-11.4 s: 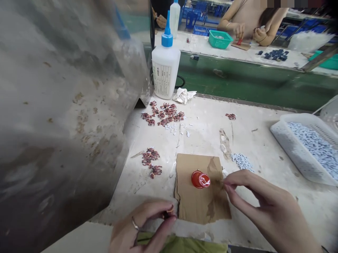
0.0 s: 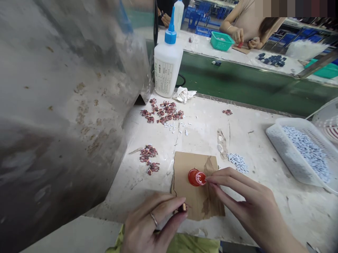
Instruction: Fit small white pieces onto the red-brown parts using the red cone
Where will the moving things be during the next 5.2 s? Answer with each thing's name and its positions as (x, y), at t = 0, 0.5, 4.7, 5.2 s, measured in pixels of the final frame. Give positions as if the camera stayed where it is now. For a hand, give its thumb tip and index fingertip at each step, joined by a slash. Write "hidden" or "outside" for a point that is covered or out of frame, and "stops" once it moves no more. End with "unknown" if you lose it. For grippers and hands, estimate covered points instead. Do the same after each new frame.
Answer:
red-brown plastic part: (181, 208) (194, 212) hidden hidden
small white piece: (206, 180) (208, 207) hidden hidden
left hand: (178, 210)/(187, 202) (192, 216)/(198, 211) unknown
right hand: (216, 182)/(208, 184) (216, 209)/(210, 211) (239, 181)/(235, 177) (216, 184)/(210, 185)

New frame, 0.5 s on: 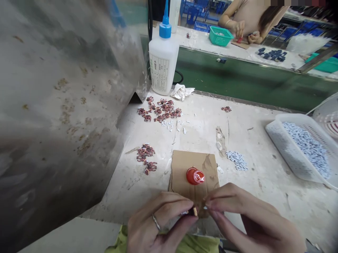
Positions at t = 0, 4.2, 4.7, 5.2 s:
right hand: (214, 209)/(208, 211) (238, 179)/(234, 175) (214, 182)/(208, 184) (214, 181)/(206, 181)

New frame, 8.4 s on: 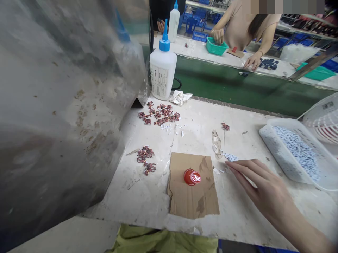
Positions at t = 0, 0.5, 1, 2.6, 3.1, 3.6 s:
small white piece: hidden (220, 170) (204, 180) (200, 177) (199, 178) (204, 179)
right hand: (232, 173)/(225, 165) (226, 174)/(223, 173) (214, 184)/(207, 184) (209, 179)/(203, 183) (210, 180)/(202, 183) (214, 184)/(207, 184)

